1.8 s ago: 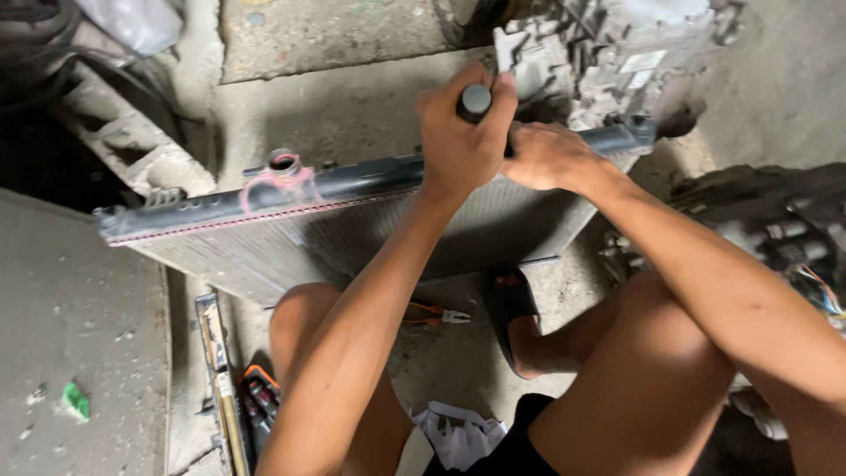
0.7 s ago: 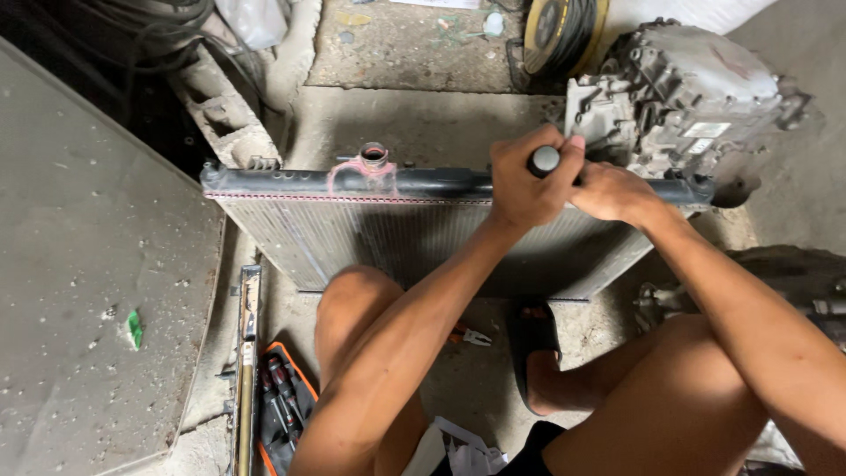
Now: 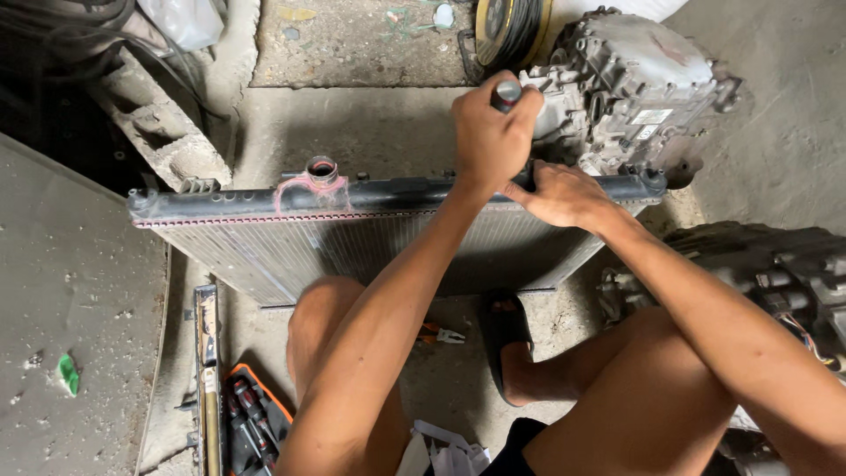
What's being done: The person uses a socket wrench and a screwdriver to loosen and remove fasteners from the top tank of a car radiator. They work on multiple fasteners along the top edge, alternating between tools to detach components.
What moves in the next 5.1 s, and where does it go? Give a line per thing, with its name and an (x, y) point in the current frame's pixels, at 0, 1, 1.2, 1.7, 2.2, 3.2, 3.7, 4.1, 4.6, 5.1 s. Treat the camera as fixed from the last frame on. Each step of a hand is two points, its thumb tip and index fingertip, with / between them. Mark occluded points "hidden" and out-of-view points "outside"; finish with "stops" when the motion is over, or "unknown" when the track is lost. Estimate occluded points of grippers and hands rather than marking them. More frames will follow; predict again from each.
black-handled screwdriver with metal cap: (505, 99) (514, 161) (517, 170) (529, 194) (485, 125) (499, 167) (509, 185) (542, 219) (540, 234) (562, 263)
car radiator with black top tank: (400, 235) (399, 245) (398, 245) (409, 246) (438, 254) (400, 244) (400, 244) (403, 240) stops
left hand: (521, 87)/(511, 109) (546, 136)/(522, 164) (548, 146)/(525, 173) (560, 170)/(539, 193) (517, 111)/(509, 137) (531, 141)/(509, 170) (544, 156)/(523, 186) (578, 192)/(561, 204) (577, 213)/(551, 227) (594, 239)/(567, 250)
right hand: (497, 188)/(544, 179) (522, 199)/(549, 191) (525, 199)/(547, 193) (529, 197)/(543, 203) (511, 204)/(557, 227) (497, 209)/(533, 153) (509, 224)/(530, 153) (508, 219)/(510, 160) (508, 198)/(504, 171) (483, 218)/(503, 186)

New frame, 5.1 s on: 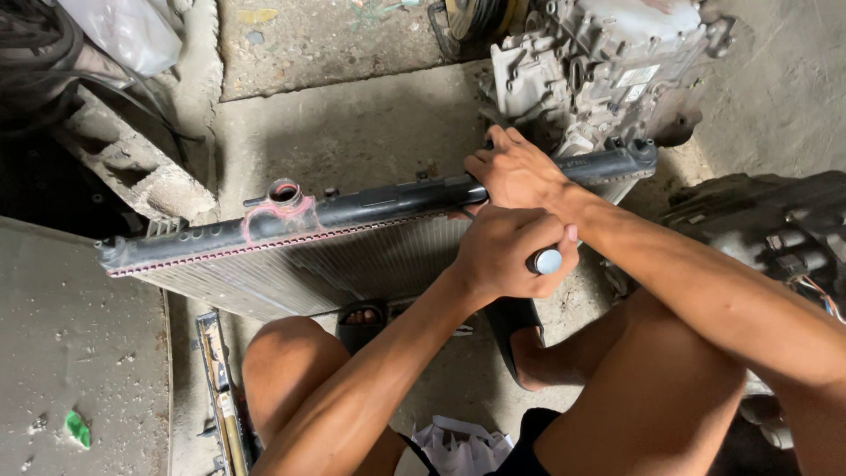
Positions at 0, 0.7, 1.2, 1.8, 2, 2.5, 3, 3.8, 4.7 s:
black-handled screwdriver with metal cap: (542, 260) (482, 130) (475, 163) (482, 220) (488, 218) (464, 140) (460, 118) (457, 109) (504, 227)
car radiator with black top tank: (386, 243) (381, 253) (375, 256) (375, 252) (376, 247) (377, 252) (376, 251) (373, 256) (380, 250)
left hand: (575, 230)/(546, 246) (508, 113)/(491, 136) (500, 134)/(483, 159) (516, 187)/(494, 208) (521, 186)/(495, 209) (494, 118)/(478, 144) (485, 101)/(474, 125) (485, 93)/(477, 115) (537, 199)/(510, 217)
right hand: (466, 211)/(483, 174) (466, 217)/(458, 167) (472, 204)/(471, 174) (486, 210)/(485, 182) (484, 197)/(484, 173) (477, 203)/(471, 175) (473, 204)/(469, 176) (475, 216)/(479, 183) (488, 197)/(486, 176)

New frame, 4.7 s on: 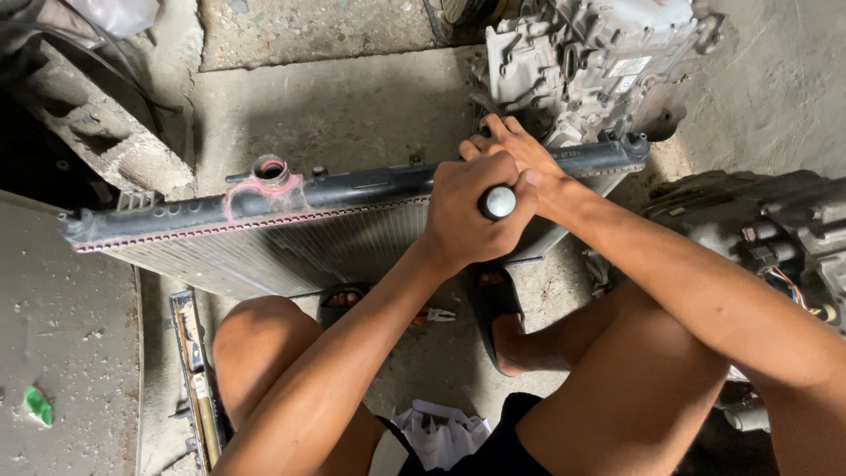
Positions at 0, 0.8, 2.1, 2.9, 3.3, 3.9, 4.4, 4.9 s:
black-handled screwdriver with metal cap: (497, 204) (465, 161) (463, 107) (488, 163) (462, 95) (477, 110) (505, 198) (500, 138)
left hand: (531, 176)/(504, 194) (508, 120)/(481, 163) (499, 73)/(495, 103) (520, 123)/(501, 158) (489, 62)/(478, 102) (507, 76)/(502, 105) (542, 160)/(517, 194) (534, 101)/(516, 139)
right hand: (477, 179)/(477, 157) (469, 180)/(469, 161) (467, 209)/(472, 170) (472, 185)/(469, 155) (465, 193)/(457, 158) (473, 210)/(469, 173) (489, 200)/(477, 166) (487, 189)/(478, 166)

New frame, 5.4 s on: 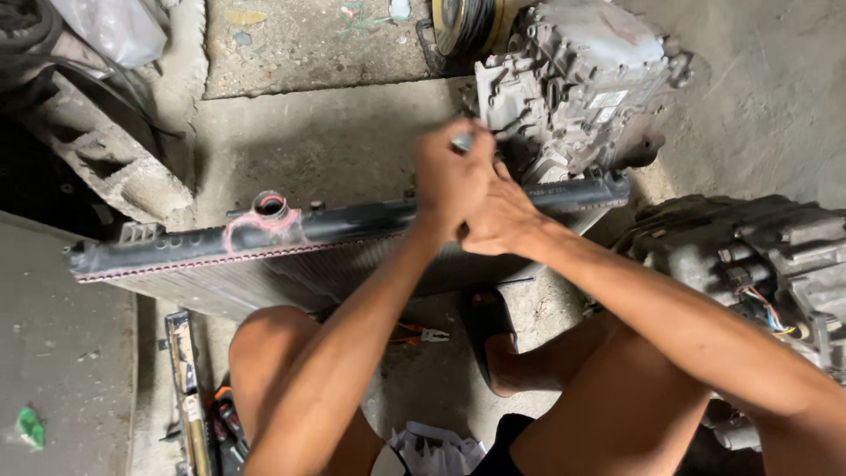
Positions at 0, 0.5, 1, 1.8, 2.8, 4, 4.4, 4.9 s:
black-handled screwdriver with metal cap: (461, 144) (444, 185) (441, 206) (470, 229) (460, 201) (454, 127) (450, 112) (445, 87)
left hand: (484, 116)/(487, 136) (470, 144)/(459, 187) (468, 169)/(450, 207) (502, 190)/(484, 223) (489, 162)/(474, 195) (478, 99)/(471, 134) (474, 87)/(467, 122) (448, 60)/(448, 92)
right hand: (455, 236)/(448, 202) (472, 228)/(472, 208) (475, 223)/(476, 206) (474, 222)/(461, 198) (464, 212)/(465, 196) (449, 213)/(447, 184) (440, 217)/(442, 175) (438, 217)/(468, 196)

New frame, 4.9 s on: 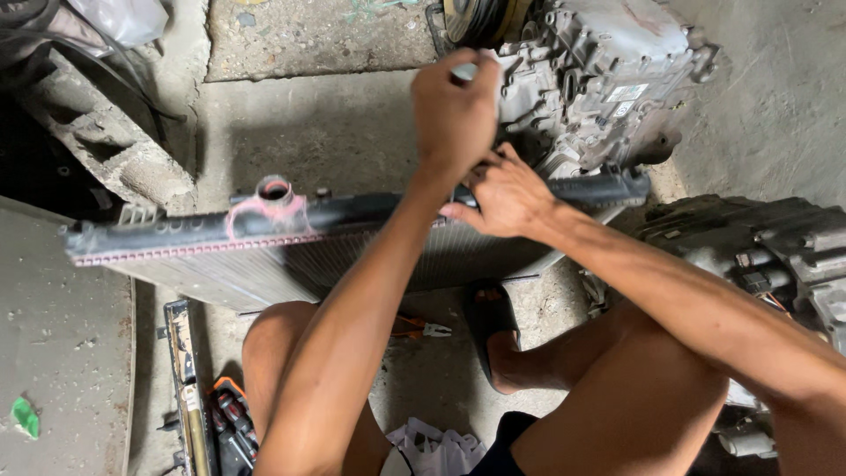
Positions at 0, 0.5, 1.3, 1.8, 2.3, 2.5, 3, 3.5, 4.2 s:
black-handled screwdriver with metal cap: (464, 77) (484, 133) (475, 105) (472, 90) (452, 107) (456, 127) (522, 157) (511, 225) (488, 159)
car radiator with black top tank: (362, 246) (372, 256) (365, 254) (362, 254) (352, 259) (347, 298) (347, 298) (325, 288) (325, 271)
left hand: (469, 49)/(467, 82) (513, 102)/(508, 130) (502, 80)/(500, 119) (496, 66)/(486, 108) (491, 74)/(487, 122) (492, 103)/(494, 136) (464, 154)/(435, 142) (443, 200)/(427, 183) (466, 224)/(432, 187)
right hand: (450, 214)/(480, 192) (467, 220)/(457, 181) (453, 225)/(473, 190) (451, 220)/(474, 184) (460, 198)/(469, 159) (496, 166)/(491, 129) (504, 179)/(505, 146) (544, 194)/(505, 229) (518, 112)/(488, 162)

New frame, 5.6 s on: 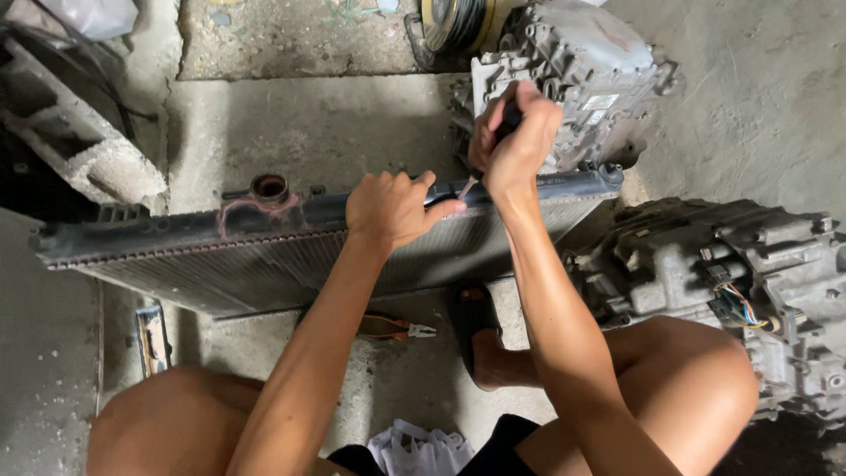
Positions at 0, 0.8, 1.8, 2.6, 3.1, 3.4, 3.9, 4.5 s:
black-handled screwdriver with metal cap: (502, 128) (496, 140) (504, 198) (478, 140) (522, 187) (519, 201) (491, 128) (476, 119)
left hand: (461, 211)/(425, 181) (465, 211)/(429, 177) (466, 227)/(423, 187) (470, 209)/(429, 176) (476, 224)/(429, 174) (468, 222)/(425, 179) (467, 210)/(423, 186) (467, 207)/(422, 189)
right hand: (538, 86)/(503, 126) (523, 94)/(493, 138) (531, 166)/(500, 193) (498, 102)/(476, 148) (565, 160)/(522, 181) (557, 178)/(517, 194) (518, 82)/(487, 127) (507, 69)/(477, 113)

